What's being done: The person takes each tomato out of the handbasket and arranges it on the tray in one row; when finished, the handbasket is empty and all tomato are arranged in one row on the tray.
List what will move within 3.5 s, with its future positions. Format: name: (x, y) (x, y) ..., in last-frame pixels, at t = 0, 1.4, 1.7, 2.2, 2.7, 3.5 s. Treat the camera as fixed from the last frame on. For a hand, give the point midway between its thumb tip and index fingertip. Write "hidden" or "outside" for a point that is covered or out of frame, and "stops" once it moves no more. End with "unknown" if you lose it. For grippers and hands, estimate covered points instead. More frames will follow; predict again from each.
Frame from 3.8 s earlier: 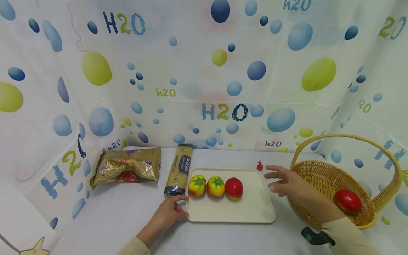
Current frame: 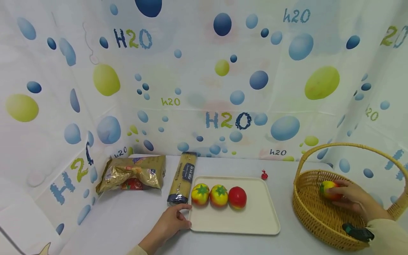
red and yellow tomato with green top: (331, 191) (333, 177) (322, 178) (287, 182) (266, 189) (257, 197)
right hand: (325, 187) (333, 175) (321, 173) (283, 178) (262, 186) (253, 197)

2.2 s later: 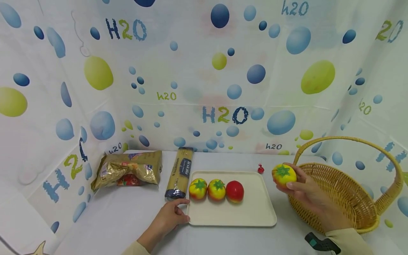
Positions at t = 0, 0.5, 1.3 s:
red and yellow tomato with green top: (284, 176) (263, 183) (254, 191)
right hand: (280, 172) (259, 181) (251, 191)

